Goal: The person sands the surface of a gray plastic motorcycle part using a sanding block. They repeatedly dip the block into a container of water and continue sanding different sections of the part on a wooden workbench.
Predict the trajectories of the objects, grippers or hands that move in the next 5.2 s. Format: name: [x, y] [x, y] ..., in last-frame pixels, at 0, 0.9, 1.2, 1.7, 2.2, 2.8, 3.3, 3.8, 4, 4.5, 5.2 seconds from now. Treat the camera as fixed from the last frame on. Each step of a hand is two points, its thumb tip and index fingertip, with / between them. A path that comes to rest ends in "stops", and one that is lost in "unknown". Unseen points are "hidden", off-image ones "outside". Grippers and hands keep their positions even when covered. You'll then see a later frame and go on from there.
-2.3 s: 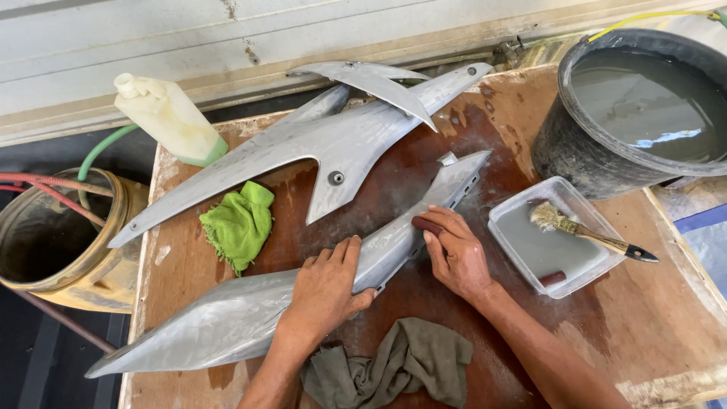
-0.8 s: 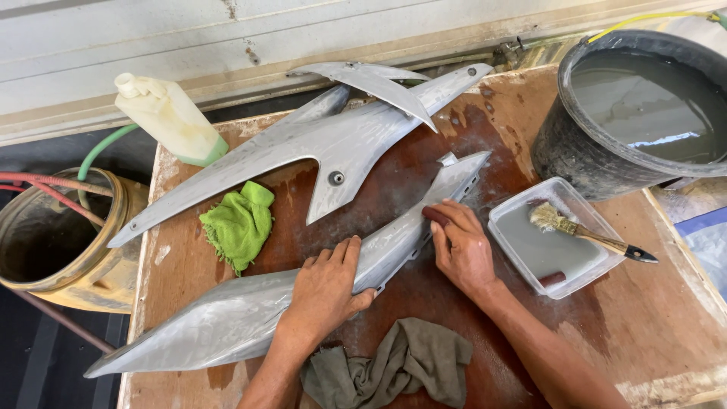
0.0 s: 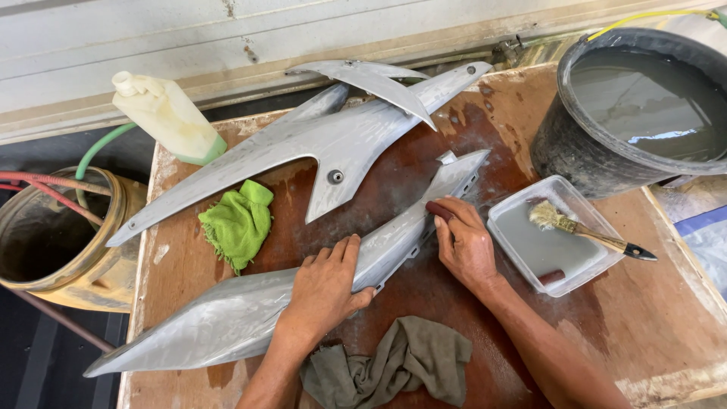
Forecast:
long gray plastic motorcycle fairing: [304, 294] [305, 295] [305, 295] [305, 295] [305, 295] [306, 295] [305, 297] [305, 295] [301, 294] [291, 293] [286, 299]
dark red sanding block: [440, 210] [431, 219] [437, 211] [439, 198] [429, 207] [434, 213] [447, 204] [432, 213] [438, 207] [437, 212] [425, 216]
left hand: [369, 291]/[353, 239] [368, 292]/[353, 239] [368, 291]/[353, 239] [368, 291]/[350, 239] [367, 293]/[351, 239] [362, 299]/[343, 244] [359, 304]/[341, 246] [357, 304]/[341, 246] [358, 307]/[342, 243] stops
right hand: [435, 215]/[437, 226] [428, 225]/[431, 239] [432, 217]/[435, 229] [439, 209]/[432, 203] [430, 217]/[422, 210] [432, 225]/[428, 217] [445, 215]/[441, 202] [430, 228]/[426, 219] [436, 220]/[434, 213] [434, 224]/[434, 228] [424, 229]/[418, 214]

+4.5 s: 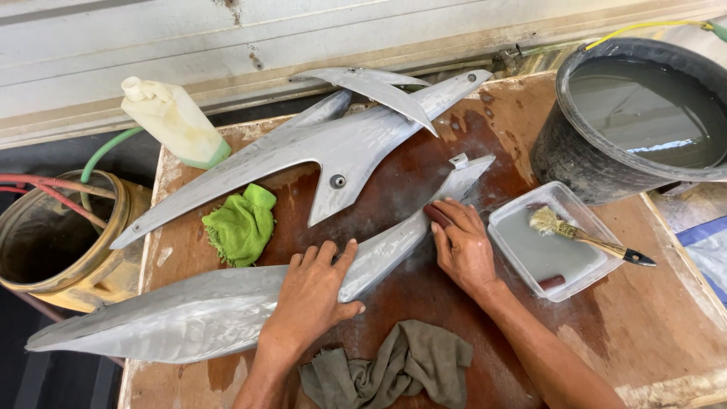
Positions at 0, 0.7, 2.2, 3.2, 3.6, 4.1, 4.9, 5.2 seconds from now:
long gray plastic motorcycle fairing: [293, 295] [288, 301] [288, 301] [294, 290] [303, 284] stops
dark red sanding block: [437, 216] [426, 220] [450, 189] [429, 220] [419, 228] [419, 227] [408, 239] [410, 236]
left hand: [356, 310]/[351, 242] [356, 313]/[356, 244] [356, 311]/[355, 245] [355, 301]/[345, 239] [354, 291]/[339, 240] [358, 291]/[342, 244] [362, 287]/[350, 239] [384, 282]/[376, 240]
right hand: [435, 228]/[435, 232] [424, 233]/[419, 218] [450, 199]/[450, 191] [427, 232]/[423, 221] [414, 238]/[424, 247] [413, 236]/[419, 244] [402, 247]/[406, 253] [408, 244]/[413, 248]

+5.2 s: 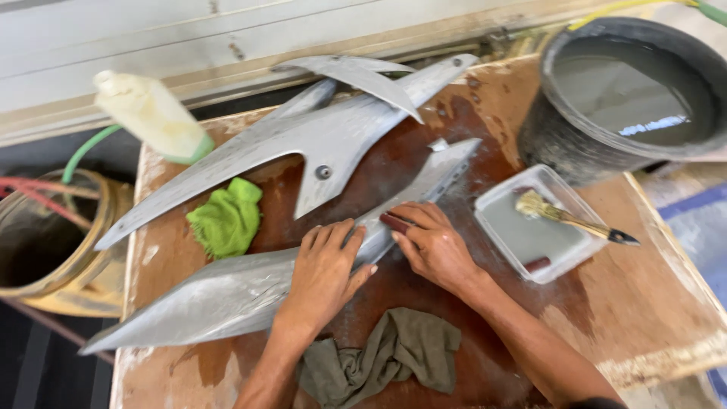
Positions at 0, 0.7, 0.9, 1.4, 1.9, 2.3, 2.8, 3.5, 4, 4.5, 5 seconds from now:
long gray plastic motorcycle fairing: [298, 276] [301, 276] [301, 276] [301, 276] [300, 272] [299, 274] [292, 271] [282, 254] [277, 240] [276, 249] [227, 244]
dark red sanding block: [395, 223] [508, 237] [535, 241] [503, 233] [464, 223] [420, 208] [412, 204] [396, 197] [389, 182] [394, 191] [390, 201]
left hand: [371, 270]/[363, 228] [513, 237]/[506, 232] [515, 254]/[506, 243] [499, 237]/[495, 229] [364, 294]/[347, 227] [338, 296]/[322, 226] [332, 291]/[312, 239] [306, 262]/[299, 231] [365, 330]/[358, 316] [315, 268]/[328, 269] [282, 269]/[283, 312]
right hand: [393, 231]/[399, 234] [530, 238]/[540, 240] [528, 250]/[541, 255] [524, 239]/[531, 246] [461, 231]/[475, 241] [416, 219]/[421, 226] [409, 213]/[400, 205] [392, 209]/[384, 194] [387, 192]/[380, 178] [391, 201]/[385, 187] [384, 213]/[378, 196]

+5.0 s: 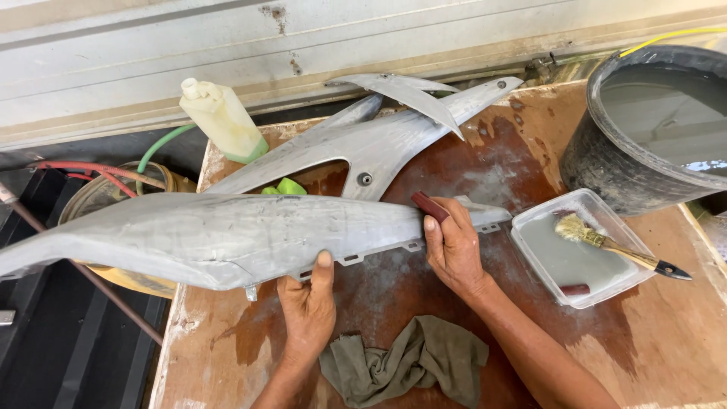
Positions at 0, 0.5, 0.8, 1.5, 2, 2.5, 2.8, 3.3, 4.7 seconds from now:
long gray plastic motorcycle fairing: [278, 233] [292, 150] [321, 97] [361, 95] [377, 221] [336, 251] [316, 254] [347, 260] [377, 249]
dark red sanding block: [431, 207] [439, 203] [445, 205] [459, 215] [527, 205] [529, 193] [488, 195] [478, 203] [443, 224]
left hand: [325, 257]/[321, 297] [323, 194]/[321, 227] [372, 159]/[355, 132] [312, 160]/[321, 168] [335, 222]/[349, 232] [302, 248]/[304, 273] [277, 241]/[277, 265] [332, 250]/[327, 261] [389, 226]/[384, 233]
right hand: [424, 218]/[419, 201] [431, 217]/[422, 191] [434, 222]/[424, 195] [445, 230]/[443, 201] [514, 218]/[511, 188] [522, 205]/[517, 177] [484, 207]/[475, 188] [473, 212]/[466, 196] [436, 235]/[430, 211]

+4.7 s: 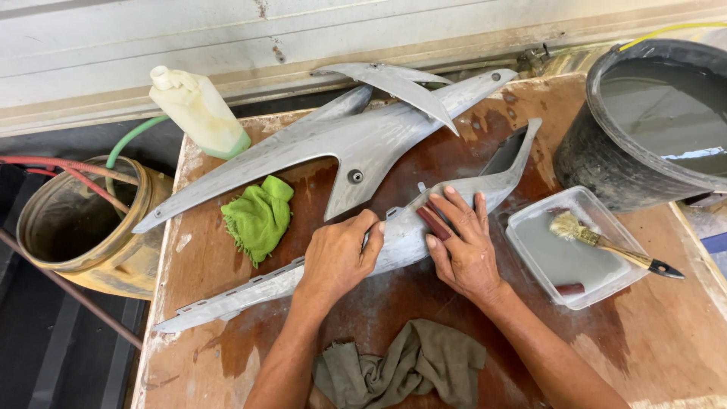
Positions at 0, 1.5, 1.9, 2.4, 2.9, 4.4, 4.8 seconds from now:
dark red sanding block: [435, 223] [437, 211] [434, 214] [435, 207] [418, 223] [450, 212] [446, 210]
left hand: [379, 227]/[373, 233] [380, 222]/[364, 240] [371, 224]/[355, 243] [371, 221]/[356, 243] [372, 223]/[357, 242] [367, 220]/[353, 244] [365, 210]/[349, 243]
right hand: [428, 235]/[421, 210] [422, 230]/[414, 208] [426, 232]/[420, 210] [432, 217]/[426, 202] [415, 232]/[409, 219] [443, 222]/[440, 201] [440, 221]/[435, 199]

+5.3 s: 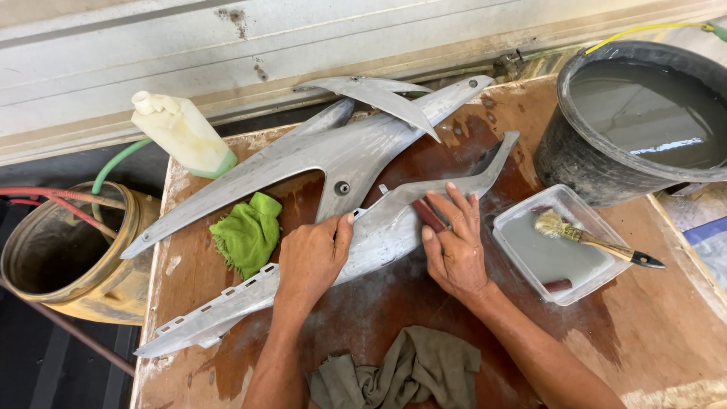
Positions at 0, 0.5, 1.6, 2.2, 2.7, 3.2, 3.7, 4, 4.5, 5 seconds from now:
long gray plastic motorcycle fairing: [346, 254] [344, 254] [337, 257] stops
dark red sanding block: [428, 216] [421, 218] [407, 224] [398, 215] [381, 229] [400, 214] [404, 213] [409, 207] [411, 204] [406, 222]
left hand: [346, 215]/[335, 251] [345, 216]/[333, 250] [348, 225]/[339, 246] stops
right hand: [426, 228]/[417, 207] [418, 230]/[410, 206] [403, 233]/[397, 219] [398, 227]/[393, 215] [384, 239]/[372, 222] [399, 225]/[393, 212] [402, 223]/[397, 213] [407, 218]/[404, 209] [411, 215]/[407, 209] [402, 230]/[401, 225]

